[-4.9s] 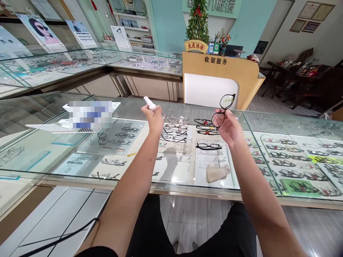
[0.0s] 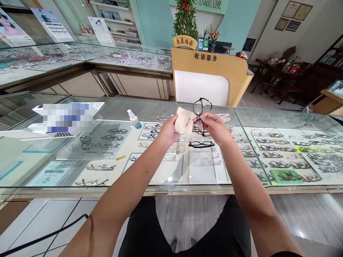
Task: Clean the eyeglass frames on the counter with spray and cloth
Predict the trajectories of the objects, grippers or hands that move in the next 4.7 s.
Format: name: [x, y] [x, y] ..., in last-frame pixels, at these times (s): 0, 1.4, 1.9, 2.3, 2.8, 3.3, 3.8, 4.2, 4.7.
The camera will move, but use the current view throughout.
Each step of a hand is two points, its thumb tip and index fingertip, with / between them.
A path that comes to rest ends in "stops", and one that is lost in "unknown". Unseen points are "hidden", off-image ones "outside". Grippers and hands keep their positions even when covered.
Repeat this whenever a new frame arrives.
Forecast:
black-framed eyeglasses: [199, 116] [191, 124] stops
left hand: [179, 114]/[185, 113] [190, 119]/[187, 118] [187, 115]/[185, 113] [191, 119]/[186, 118] [187, 113]/[185, 121] [184, 113]/[184, 118] [188, 118]/[187, 121] stops
right hand: [201, 115]/[200, 121] [191, 124]/[191, 128] [191, 122]/[191, 127] [188, 124]/[189, 129] [187, 126]/[190, 130] [190, 123]/[190, 128] [192, 123]/[192, 127] [187, 127]/[189, 132] [191, 123]/[191, 128]

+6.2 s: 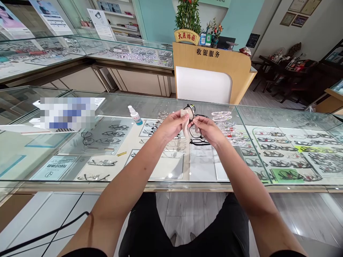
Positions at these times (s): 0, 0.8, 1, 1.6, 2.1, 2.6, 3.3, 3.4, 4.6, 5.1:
black-framed eyeglasses: [192, 121] [190, 122] [190, 122] [202, 113] [199, 114] [203, 112] [204, 112] [202, 112] [197, 114] [196, 114]
beige cleaning cloth: [185, 122] [186, 122] [186, 126] [187, 121] [193, 129] [193, 128] [189, 127] [189, 127] [193, 131] [191, 127]
left hand: [191, 115]/[190, 118] [193, 116]/[188, 120] [191, 111]/[186, 120] [183, 103]/[189, 112] [194, 114]/[197, 120] [192, 111]/[197, 116] [193, 114]/[191, 117] [194, 115]/[191, 117] [199, 117]/[196, 126] [196, 114]/[196, 122]
right hand: [192, 119]/[192, 125] [189, 122]/[191, 129] [187, 124]/[190, 129] [204, 111]/[202, 116] [200, 112]/[199, 117] [204, 109]/[203, 115] [205, 109]/[204, 114] [203, 110]/[202, 114] [198, 114]/[198, 119] [197, 114]/[198, 120]

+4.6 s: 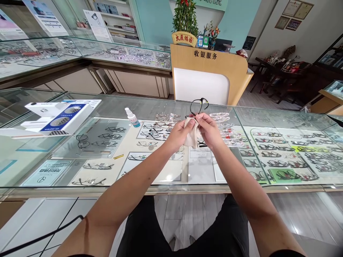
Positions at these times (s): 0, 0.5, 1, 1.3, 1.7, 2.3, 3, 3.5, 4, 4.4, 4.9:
beige cleaning cloth: [191, 133] [189, 130] [187, 129] [194, 133] [193, 132] [191, 131] [189, 128] stops
left hand: [197, 119]/[194, 128] [194, 116]/[194, 124] [192, 115]/[192, 124] [198, 123]/[197, 125] [199, 124]/[195, 127] [195, 119]/[194, 124] [192, 117]/[195, 120] stops

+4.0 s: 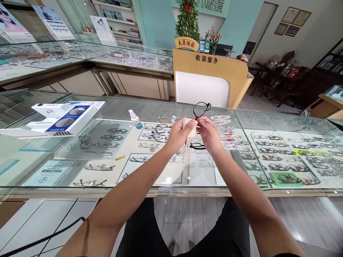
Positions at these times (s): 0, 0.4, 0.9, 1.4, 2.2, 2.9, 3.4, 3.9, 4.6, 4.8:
black-framed eyeglasses: [197, 118] [198, 118] [198, 118] [195, 116] [196, 114] [198, 117] [209, 112] [210, 113] [209, 115] [204, 126]
beige cleaning cloth: [189, 128] [190, 129] [190, 129] [188, 130] [188, 133] [190, 133] [189, 128] [195, 148] [204, 176] [204, 176]
left hand: [196, 119]/[195, 124] [196, 121]/[196, 122] [198, 121]/[196, 123] [196, 119]/[193, 123] [195, 120]/[192, 123] [196, 120]/[194, 125] [186, 114]/[187, 126] unknown
right hand: [200, 119]/[198, 122] [201, 119]/[199, 121] [202, 119]/[199, 121] [200, 119]/[197, 120] [201, 120]/[196, 117] [198, 120]/[199, 121] [211, 112]/[211, 115] [212, 112]/[211, 115] [212, 114]/[210, 119] [206, 125]/[208, 127]

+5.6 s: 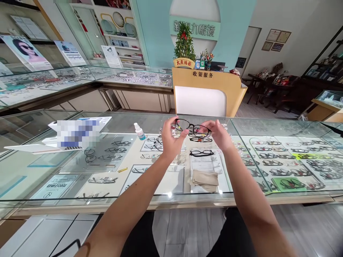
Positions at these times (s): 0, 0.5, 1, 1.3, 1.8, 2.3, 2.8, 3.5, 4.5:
black-framed eyeglasses: [191, 128] [188, 124] [193, 107] [206, 76] [203, 82] [203, 82] [205, 82] [200, 82] [203, 82]
left hand: [188, 129]/[178, 117] [185, 127]/[172, 118] [192, 112]/[171, 104] [195, 87]/[175, 67] [192, 94]/[173, 71] [192, 93]/[174, 75] [193, 94]/[180, 76] [192, 93]/[175, 74] [194, 93]/[180, 74]
right hand: [216, 119]/[201, 128] [199, 130]/[204, 119] [203, 117]/[211, 104] [220, 90]/[227, 75] [219, 96]/[227, 72] [218, 94]/[229, 76] [218, 95]/[233, 76] [214, 95]/[225, 75] [217, 95]/[229, 74]

